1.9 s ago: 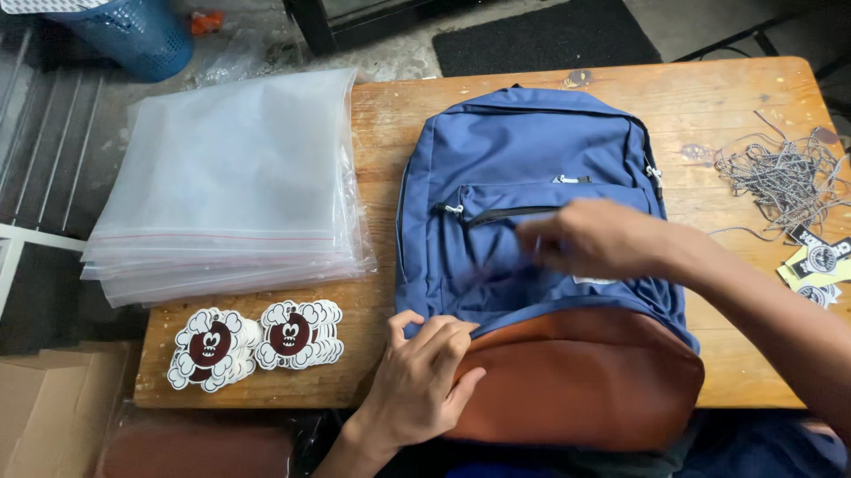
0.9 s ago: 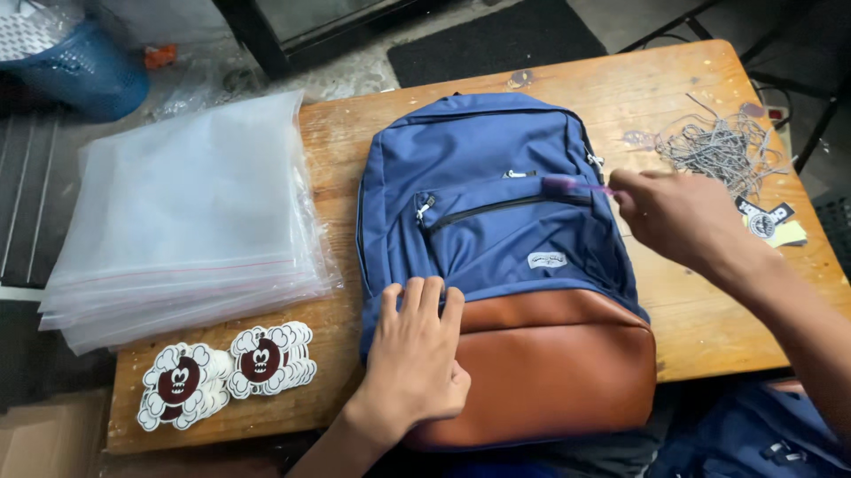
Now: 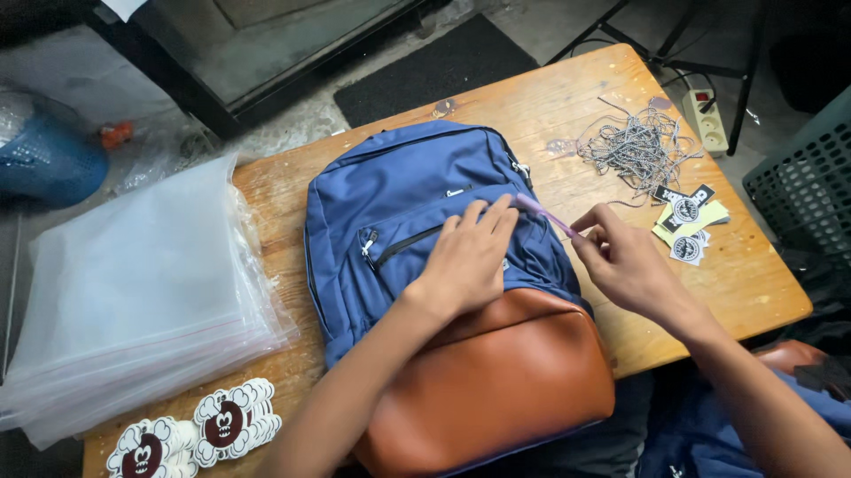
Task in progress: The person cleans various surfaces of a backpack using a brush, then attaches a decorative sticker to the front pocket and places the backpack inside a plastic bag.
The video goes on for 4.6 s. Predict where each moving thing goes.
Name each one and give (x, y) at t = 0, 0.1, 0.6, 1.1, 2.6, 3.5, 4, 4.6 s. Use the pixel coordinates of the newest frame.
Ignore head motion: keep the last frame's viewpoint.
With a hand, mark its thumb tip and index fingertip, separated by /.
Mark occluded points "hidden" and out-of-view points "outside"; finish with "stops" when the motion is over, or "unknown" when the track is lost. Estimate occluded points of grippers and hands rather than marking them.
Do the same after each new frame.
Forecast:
blue backpack with brown leather base: (445, 295) (447, 292) (452, 285) (445, 280) (439, 290) (435, 310) stops
purple toothbrush: (561, 226) (578, 208) (589, 227) (549, 240) (480, 190) (485, 197) (408, 278) (490, 207)
left hand: (496, 257)/(513, 211) (497, 256)/(531, 206) (490, 257)/(510, 225) (475, 274)/(486, 248) (360, 304)/(336, 230) (449, 388)/(377, 300) (455, 379)/(374, 297) (459, 380)/(375, 297)
right hand: (575, 240)/(575, 228) (593, 228)/(590, 217) (609, 241)/(603, 231) (571, 235)/(597, 238) (486, 241)/(492, 195) (494, 210)/(506, 194) (422, 267)/(442, 265) (513, 205)/(511, 209)

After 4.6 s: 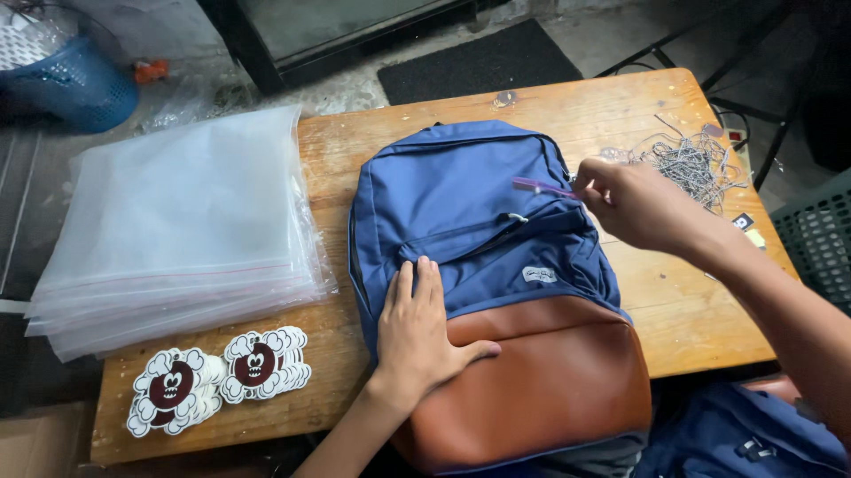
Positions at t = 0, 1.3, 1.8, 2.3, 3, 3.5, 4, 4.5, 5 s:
purple toothbrush: (561, 193) (406, 226) (434, 302) (424, 251) (425, 208) (570, 146) (564, 102) (591, 106) (611, 101)
left hand: (503, 353)/(433, 262) (419, 323)/(397, 294) (415, 328)/(379, 304) (423, 349)/(388, 306) (427, 345)/(403, 299) (428, 342)/(408, 298) (357, 166)/(368, 179) (421, 202)/(400, 176) (419, 209)/(405, 203)
right hand: (585, 194)/(582, 198) (413, 271)/(432, 244) (460, 299)/(445, 297) (441, 244)/(437, 242) (447, 202)/(444, 205) (595, 154)/(585, 150) (547, 134)/(566, 133) (555, 164)/(581, 144) (574, 156)/(599, 141)

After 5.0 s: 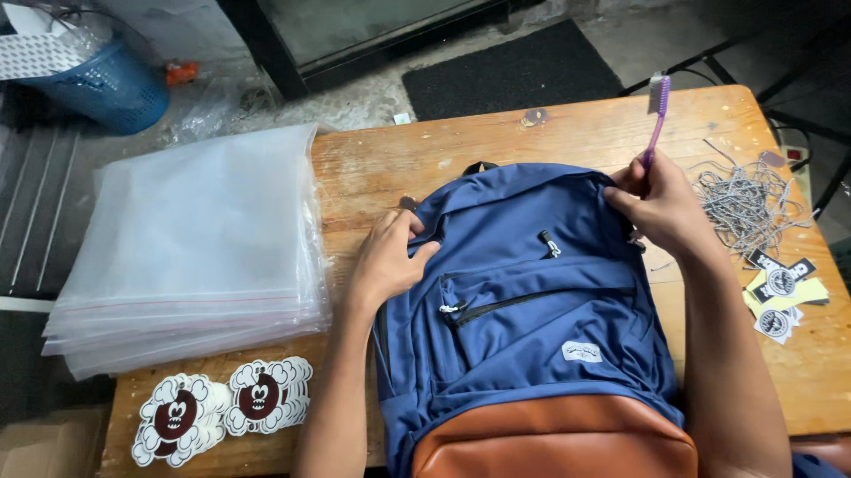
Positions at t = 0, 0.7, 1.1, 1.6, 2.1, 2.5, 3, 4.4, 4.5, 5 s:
blue backpack with brown leather base: (525, 325) (520, 328) (523, 328) (521, 330) (519, 324) (517, 320) (521, 330) (519, 345) (519, 345) (522, 353)
purple toothbrush: (654, 135) (638, 146) (619, 154) (612, 163) (630, 155) (633, 161) (639, 195) (658, 272) (641, 266) (643, 278)
left hand: (434, 245)/(419, 236) (406, 236)/(388, 219) (391, 226)/(375, 217) (394, 214)/(380, 222) (383, 218)/(371, 213) (384, 217)/(368, 210) (444, 276)/(410, 288) (434, 322)/(422, 331) (434, 320)/(422, 330) (451, 337)/(422, 350)
right hand: (608, 192)/(638, 179) (603, 203)/(632, 187) (616, 204)/(628, 188) (621, 205)/(630, 199) (611, 204)/(643, 196) (603, 207)/(644, 202) (625, 233)/(660, 249) (624, 319)/(650, 312) (624, 319)/(643, 307) (612, 329)/(645, 330)

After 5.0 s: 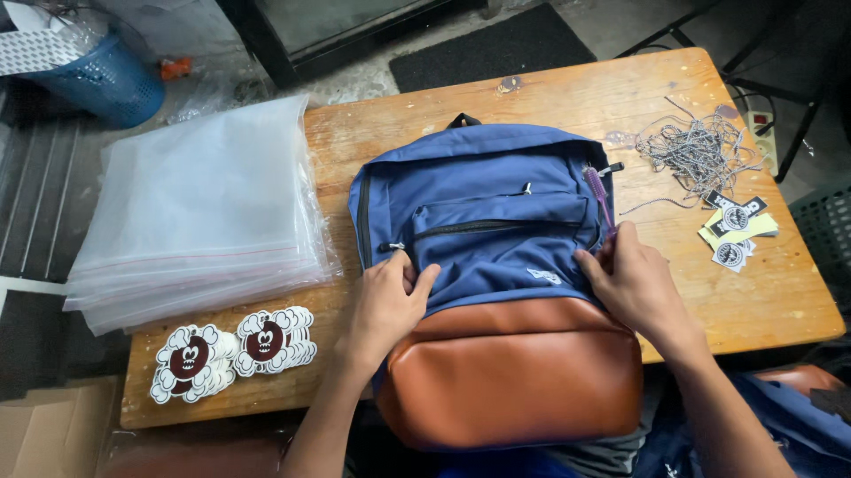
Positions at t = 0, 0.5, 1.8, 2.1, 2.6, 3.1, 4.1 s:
purple toothbrush: (605, 210) (598, 212) (609, 336) (581, 318) (603, 316) (582, 302) (561, 198)
left hand: (435, 269)/(410, 284) (412, 260)/(400, 270) (437, 354)/(428, 324) (439, 340)/(415, 323) (437, 341)/(413, 322) (435, 338)/(404, 311) (451, 287)/(417, 234)
right hand: (580, 258)/(609, 256) (584, 266)/(606, 250) (583, 345)/(611, 322) (578, 330)/(597, 311) (581, 330)/(589, 290) (576, 325)/(592, 307) (559, 252)/(585, 231)

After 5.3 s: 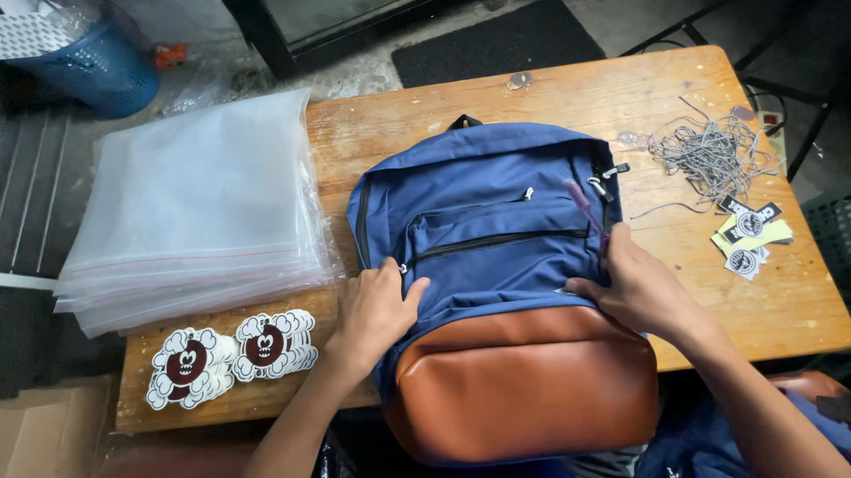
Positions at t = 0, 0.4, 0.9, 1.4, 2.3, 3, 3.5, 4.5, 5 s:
purple toothbrush: (592, 218) (580, 223) (581, 217) (581, 220) (549, 288) (554, 281) (562, 285) (552, 281) (556, 276)
left hand: (426, 282)/(392, 286) (412, 279)/(391, 284) (415, 290)/(390, 284) (423, 299)/(379, 268) (461, 348)/(429, 329) (458, 344)/(431, 310) (461, 346)/(438, 336) (454, 332)/(433, 323) (443, 331)/(431, 321)
right hand: (568, 289)/(613, 262) (578, 299)/(609, 262) (579, 297)/(609, 258) (586, 302)/(618, 253) (557, 339)/(594, 310) (567, 327)/(588, 302) (567, 330)/(586, 302) (562, 320)/(593, 298) (558, 320)/(580, 292)

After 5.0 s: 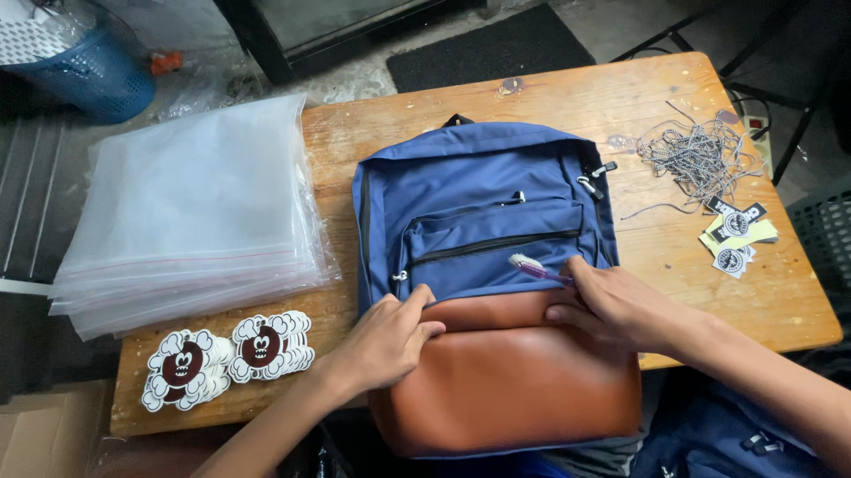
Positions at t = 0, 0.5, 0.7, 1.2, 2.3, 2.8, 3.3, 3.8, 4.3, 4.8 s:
blue backpack with brown leather base: (497, 285) (493, 285) (493, 285) (493, 278) (489, 280) (474, 291) (467, 299) (474, 288) (475, 267) (488, 274)
purple toothbrush: (549, 274) (572, 214) (550, 209) (543, 278) (566, 242) (534, 297) (465, 329) (397, 183) (416, 200) (594, 205)
left hand: (438, 328)/(427, 318) (423, 286)/(427, 274) (440, 288)/(438, 244) (472, 327)/(449, 278) (436, 334)/(428, 290) (403, 380)/(382, 345) (374, 408)/(360, 374) (422, 381)/(371, 322) (431, 344)/(381, 311) (445, 341)/(452, 272)
right hand: (552, 316)/(572, 288) (560, 251)/(594, 242) (543, 274)/(574, 243) (564, 280)/(563, 276) (563, 305)/(584, 264) (560, 312)/(563, 286) (511, 335)/(504, 333) (422, 183)/(419, 183) (430, 194)/(440, 190) (637, 214)/(624, 215)

